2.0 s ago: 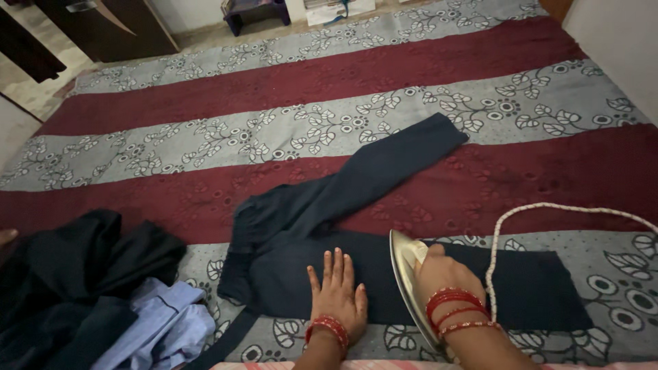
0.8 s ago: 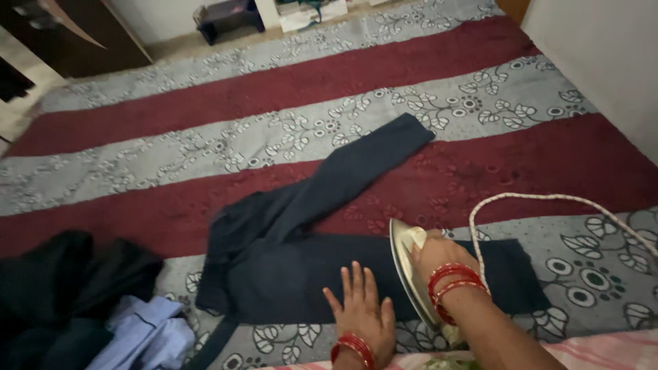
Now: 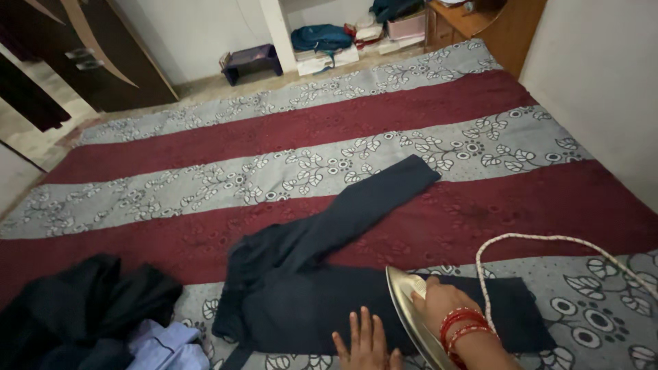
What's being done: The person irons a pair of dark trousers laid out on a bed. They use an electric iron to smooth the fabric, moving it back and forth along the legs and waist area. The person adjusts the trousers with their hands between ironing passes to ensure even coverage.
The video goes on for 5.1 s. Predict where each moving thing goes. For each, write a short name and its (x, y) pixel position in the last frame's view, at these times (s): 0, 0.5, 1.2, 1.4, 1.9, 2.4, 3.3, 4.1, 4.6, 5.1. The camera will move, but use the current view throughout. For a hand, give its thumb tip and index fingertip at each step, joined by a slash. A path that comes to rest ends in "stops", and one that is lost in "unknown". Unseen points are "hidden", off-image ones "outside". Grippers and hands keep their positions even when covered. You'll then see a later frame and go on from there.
cream electric iron: (419, 319) (413, 319) (413, 310) (415, 313) (431, 311) (449, 310) (471, 308) (487, 311) (462, 314) (457, 326)
left hand: (395, 347)/(373, 318) (385, 328)/(364, 296) (382, 324)/(363, 292) (382, 325)/(363, 291) (380, 325)/(361, 291) (380, 323)/(361, 290) (381, 325)/(363, 292) (377, 322)/(361, 291) (377, 322)/(361, 290) (384, 334)/(367, 302)
right hand: (414, 293)/(435, 290) (411, 296)/(424, 302) (402, 280)/(416, 281) (409, 285)/(427, 281) (424, 281)/(444, 277) (444, 282)/(463, 278) (467, 277)/(483, 274) (485, 286)/(504, 283) (454, 287)/(473, 285) (442, 285)/(470, 285)

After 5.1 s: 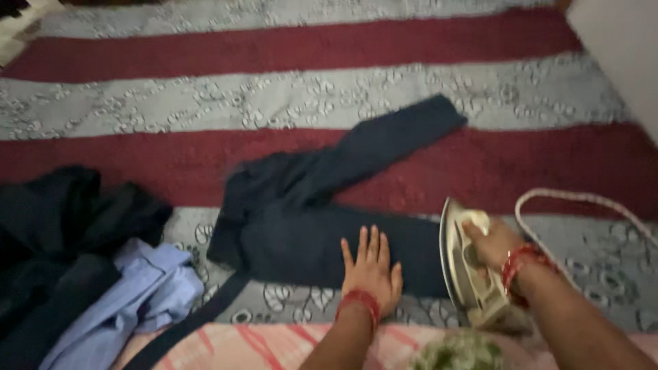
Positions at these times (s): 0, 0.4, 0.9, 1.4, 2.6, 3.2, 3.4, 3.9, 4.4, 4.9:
cream electric iron: (472, 264) (468, 252) (481, 259) (469, 258) (471, 246) (476, 244) (477, 242) (490, 246) stops
left hand: (398, 267)/(381, 234) (390, 252)/(374, 220) (403, 258)/(386, 226) (394, 263)/(380, 230) (432, 255)/(416, 219) (437, 256)/(422, 219) (434, 254)/(420, 219) (433, 253)/(421, 219) (431, 253)/(418, 220) (429, 254)/(414, 221)
right hand: (466, 223)/(491, 225) (473, 215)/(470, 215) (482, 221)/(490, 222) (469, 224)/(486, 223) (474, 210)/(487, 182) (480, 211)/(483, 188) (479, 209)/(481, 186) (498, 215)/(499, 186) (509, 228)/(502, 194) (512, 236)/(499, 196)

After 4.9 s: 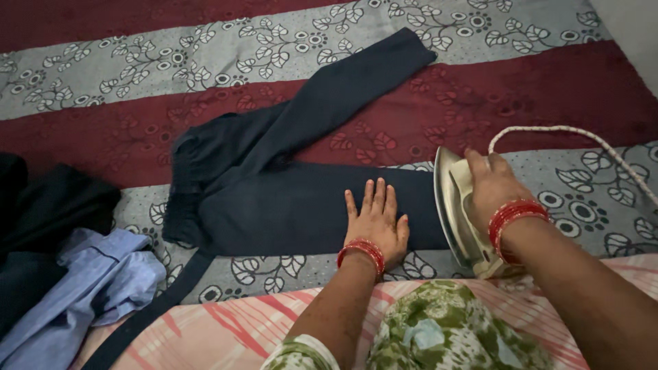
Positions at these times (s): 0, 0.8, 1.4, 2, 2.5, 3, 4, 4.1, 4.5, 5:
cream electric iron: (466, 211) (467, 197) (443, 199) (426, 207) (413, 205) (404, 209) (373, 215) (372, 217) (364, 215) (365, 215)
left hand: (403, 220)/(387, 187) (403, 219)/(387, 186) (402, 217)/(387, 186) (400, 219)/(385, 188) (397, 215)/(383, 184) (381, 206)/(364, 175) (337, 220)/(322, 191) (338, 219)/(322, 190) (336, 219)/(318, 190) (332, 212)/(311, 188)
right hand: (486, 193)/(472, 152) (474, 182)/(476, 137) (451, 182)/(446, 140) (431, 189)/(426, 147) (420, 188)/(413, 146) (408, 190)/(403, 148) (371, 199)/(370, 155) (368, 200)/(369, 155) (359, 198)/(358, 156) (355, 199)/(358, 153)

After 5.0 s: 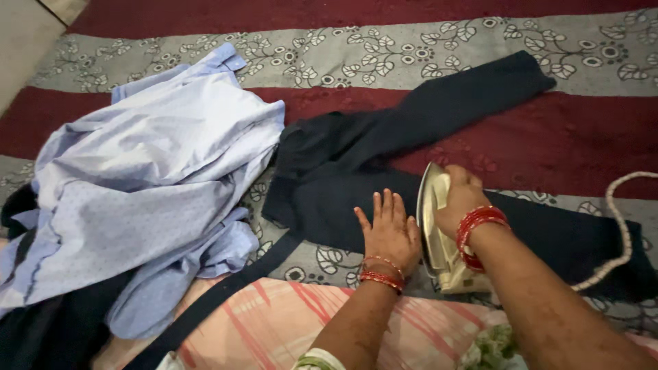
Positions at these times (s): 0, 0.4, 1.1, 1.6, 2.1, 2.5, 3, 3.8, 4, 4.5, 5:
cream electric iron: (446, 229) (439, 222) (431, 221) (425, 225) (411, 233) (403, 226) (399, 222) (384, 230) (382, 229) (381, 234) (375, 232)
left hand: (412, 220)/(393, 193) (407, 215)/(389, 187) (392, 225)/(380, 200) (384, 233)/(375, 201) (380, 227)/(369, 198) (376, 222)/(365, 198) (374, 219)/(364, 195) (363, 212)/(352, 191) (359, 211)/(348, 190) (353, 211)/(337, 191) (350, 209)/(334, 193)
right hand: (440, 212)/(449, 167) (431, 205)/(441, 161) (427, 201)/(434, 160) (421, 208)/(428, 168) (412, 217)/(411, 175) (403, 210)/(402, 168) (394, 208)/(394, 166) (378, 212)/(376, 175) (379, 208)/(378, 170) (369, 201)/(375, 174) (369, 208)/(367, 177)

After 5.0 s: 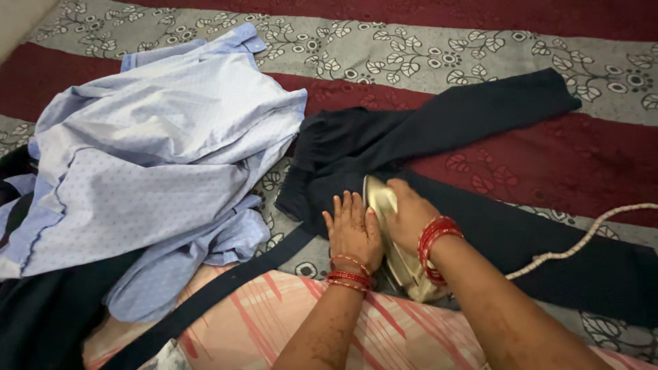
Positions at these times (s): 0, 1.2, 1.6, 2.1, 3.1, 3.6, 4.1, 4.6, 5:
cream electric iron: (396, 237) (372, 221) (365, 218) (364, 221) (366, 234) (384, 236) (403, 235) (418, 235) (436, 241)
left hand: (371, 211)/(354, 194) (358, 206)/(336, 185) (348, 206)/(326, 186) (347, 206)/(326, 188) (344, 208)/(320, 188) (373, 215)/(351, 186) (384, 220)/(370, 191) stops
right hand: (393, 212)/(392, 180) (365, 196)/(364, 171) (360, 193)/(356, 167) (360, 202)/(355, 174) (373, 216)/(351, 185) (382, 214)/(386, 185) (406, 213)/(410, 184) (431, 211)/(428, 187) (454, 222)/(445, 191)

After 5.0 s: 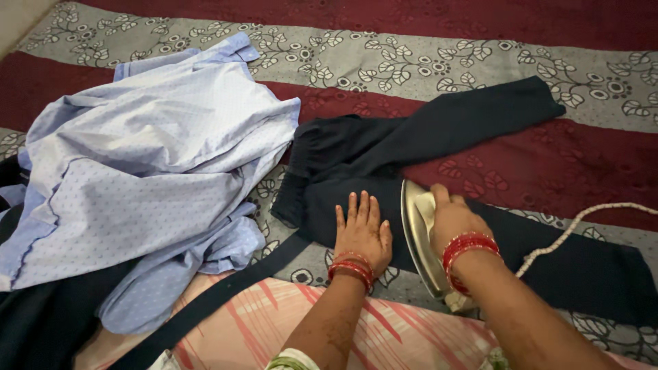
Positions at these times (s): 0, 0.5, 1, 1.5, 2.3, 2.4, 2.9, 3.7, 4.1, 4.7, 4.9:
cream electric iron: (431, 243) (452, 246) (475, 251) (488, 255) (511, 245) (512, 246) (535, 246) (613, 267) (614, 269) (617, 268) (622, 267)
left hand: (385, 224)/(371, 196) (386, 225)/(370, 196) (386, 226)/(371, 198) (385, 226)/(372, 198) (467, 261)/(457, 224) (466, 264)/(457, 225) (467, 264)/(460, 225) (468, 264)/(461, 226) (473, 267)/(468, 228) (558, 285)/(552, 244) (579, 288)/(573, 246)
right hand: (447, 223)/(438, 194) (471, 223)/(460, 194) (492, 236)/(484, 199) (510, 235)/(501, 200) (531, 225)/(527, 191) (533, 226)/(528, 192) (562, 229)/(555, 195) (644, 247)/(638, 214) (636, 255)/(639, 218) (652, 254)/(649, 221) (653, 251)/(655, 226)

